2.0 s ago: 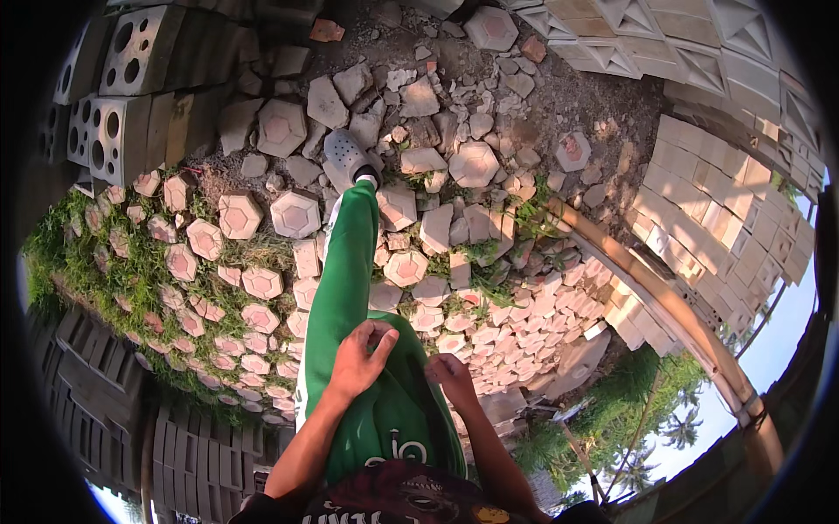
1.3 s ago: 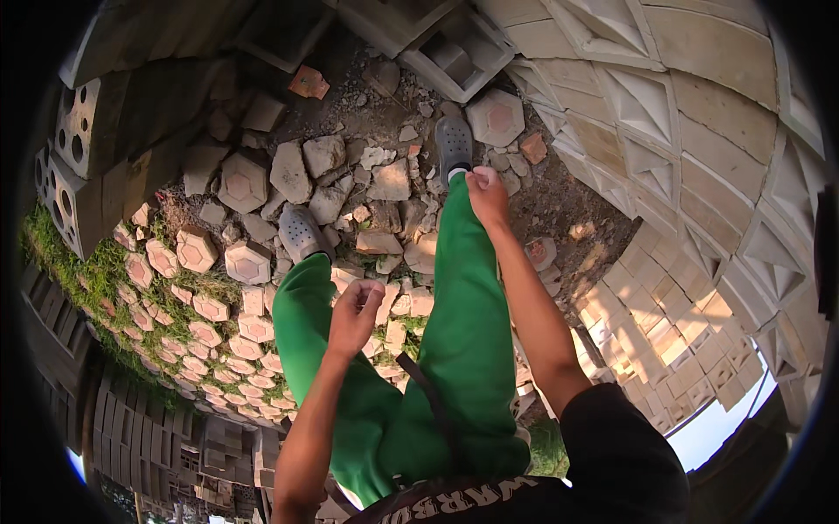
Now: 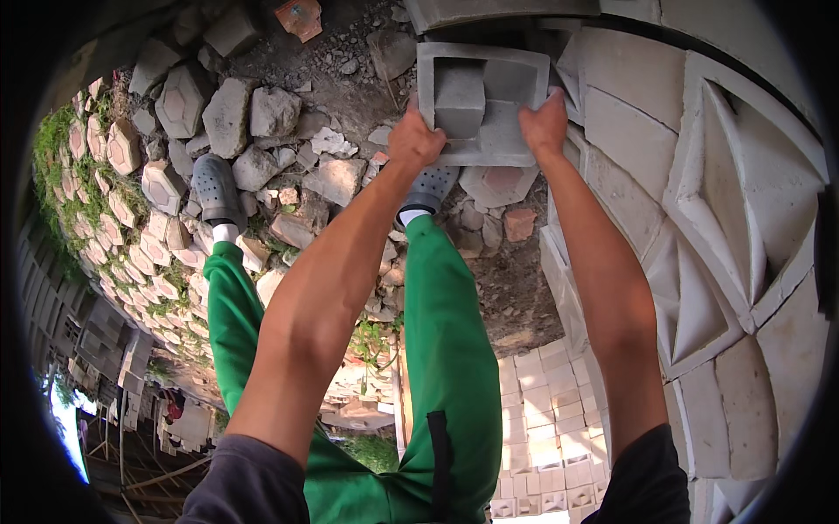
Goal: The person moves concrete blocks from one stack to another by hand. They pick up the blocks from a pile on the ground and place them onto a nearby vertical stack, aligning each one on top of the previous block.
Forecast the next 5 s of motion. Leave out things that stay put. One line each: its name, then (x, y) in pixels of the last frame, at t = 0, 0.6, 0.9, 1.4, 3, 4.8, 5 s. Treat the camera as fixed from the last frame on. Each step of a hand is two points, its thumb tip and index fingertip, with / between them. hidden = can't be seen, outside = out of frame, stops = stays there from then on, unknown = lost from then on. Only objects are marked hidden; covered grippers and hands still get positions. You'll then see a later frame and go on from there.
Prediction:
light gray square concrete breeze block: (481, 105) (482, 101) (495, 101) (497, 170) (125, 166) (100, 269) (95, 269)
left hand: (436, 134)/(419, 95) (394, 90)/(404, 93) (413, 68)/(440, 76) (347, 147)/(386, 162) unknown
right hand: (522, 103)/(547, 88) (526, 79)/(516, 74) (561, 58)/(528, 65) (513, 107)/(463, 126) unknown

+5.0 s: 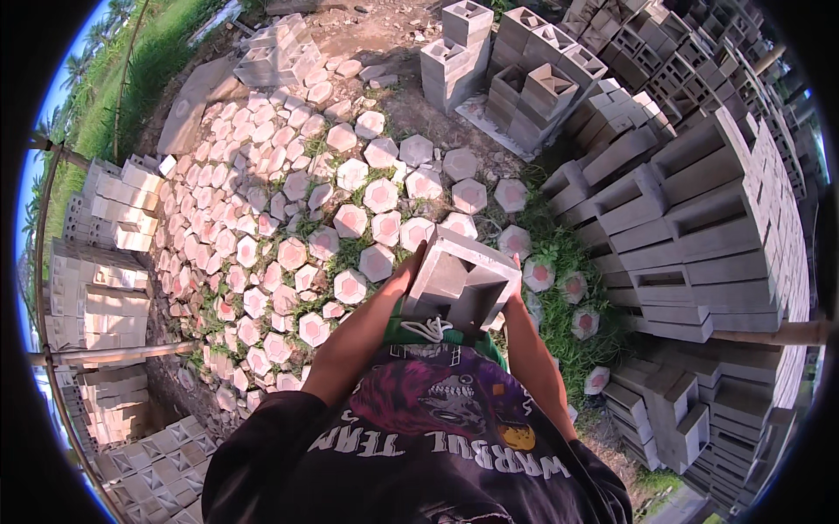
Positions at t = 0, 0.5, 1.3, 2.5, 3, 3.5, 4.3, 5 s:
light gray square concrete breeze block: (459, 284) (512, 201) (466, 103) (442, 53) (435, 54) (432, 53) (434, 52) (436, 60)
right hand: (515, 253)/(486, 251) (561, 193)/(537, 189) (489, 72)/(471, 83) (448, 30)/(437, 38) (428, 33)/(424, 37) (433, 38)/(433, 41) (433, 35)/(437, 36) (453, 51)/(455, 59)

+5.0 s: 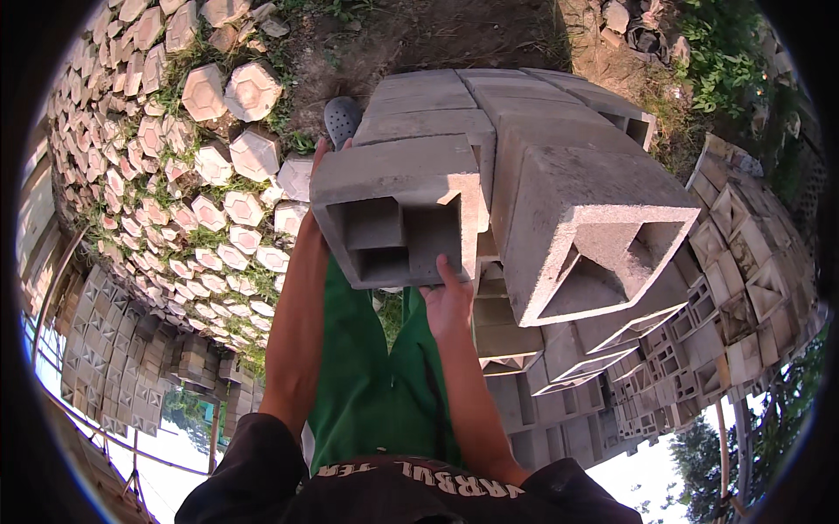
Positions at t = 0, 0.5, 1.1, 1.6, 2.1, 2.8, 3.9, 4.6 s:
light gray square concrete breeze block: (399, 216) (424, 214) (427, 211) (425, 208) (413, 199) (455, 178) hidden hidden
left hand: (319, 139)/(365, 135) (341, 137)/(378, 135) (410, 100)/(406, 88) (450, 136)/(454, 127) (449, 128)/(446, 123) (347, 323)/(336, 302) (275, 376)/(280, 370) (198, 377)/(204, 372)
right hand: (444, 258)/(440, 248) (463, 260)/(463, 246) (467, 249)/(443, 231) (441, 224)/(424, 205) (456, 216)/(439, 194) (499, 276)/(485, 259) (220, 358)/(226, 339) (161, 329)/(166, 315)

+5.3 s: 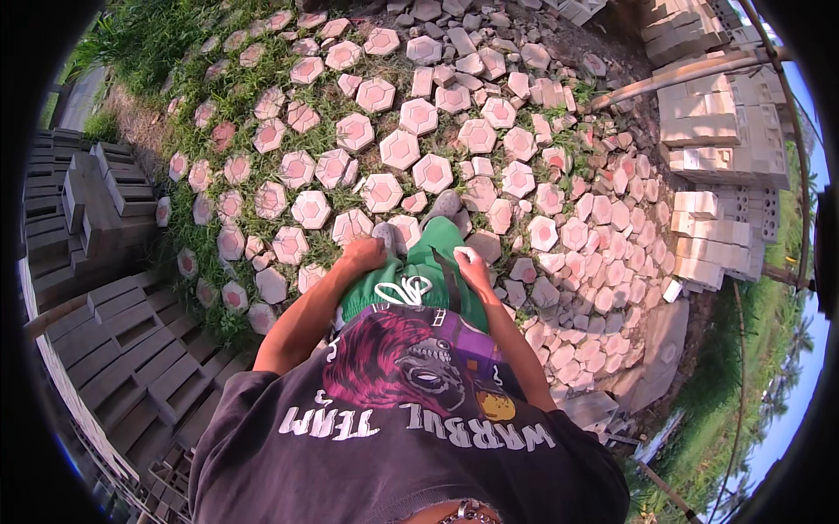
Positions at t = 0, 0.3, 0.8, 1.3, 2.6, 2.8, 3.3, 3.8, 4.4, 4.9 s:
left hand: (386, 251)/(380, 249) (387, 201)/(381, 205) (440, 94)/(434, 97) (478, 6)/(471, 10) outside outside outside outside outside outside
right hand: (459, 251)/(459, 249) (464, 183)/(465, 183) (498, 131)/(496, 135) (531, 61)/(532, 67) outside outside outside outside outside outside

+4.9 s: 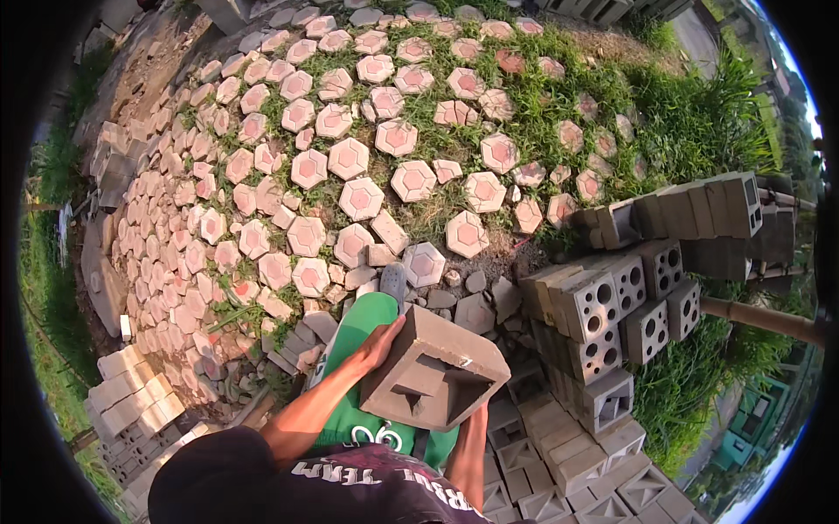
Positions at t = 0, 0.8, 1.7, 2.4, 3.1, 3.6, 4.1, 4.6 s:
dark gray-brown square concrete breeze block: (435, 371) (448, 164) (405, 4) outside outside outside outside outside
left hand: (400, 318)/(409, 321) (354, 134)/(387, 137) outside outside outside unknown
right hand: (466, 386)/(466, 376) (487, 114)/(469, 121) outside outside outside outside outside outside

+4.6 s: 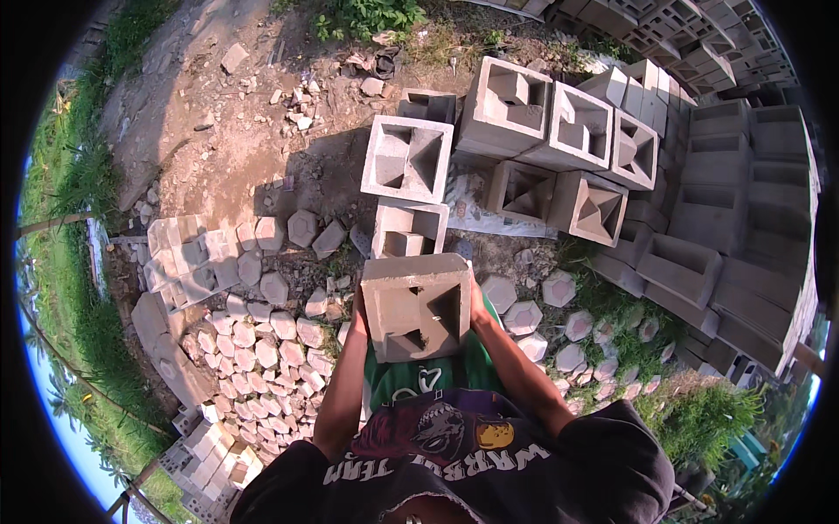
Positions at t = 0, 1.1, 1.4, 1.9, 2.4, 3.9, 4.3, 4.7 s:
dark gray-brown square concrete breeze block: (417, 308) (404, 251) (399, 245) (405, 236) (413, 237) hidden hidden hidden
left hand: (355, 278)/(378, 274) (361, 230)/(377, 237) (361, 217)/(376, 226) (362, 219)/(355, 221) (369, 258)/(366, 268) (525, 442)/(525, 436) (536, 471)/(533, 461) (536, 491)/(535, 485)
right hand: (471, 262)/(444, 266) (464, 230)/(449, 232) (454, 223)/(445, 225) (427, 229)/(419, 231) (460, 286)/(449, 292) (517, 423)/(513, 423) (525, 453)/(521, 449) (533, 475)/(526, 473)

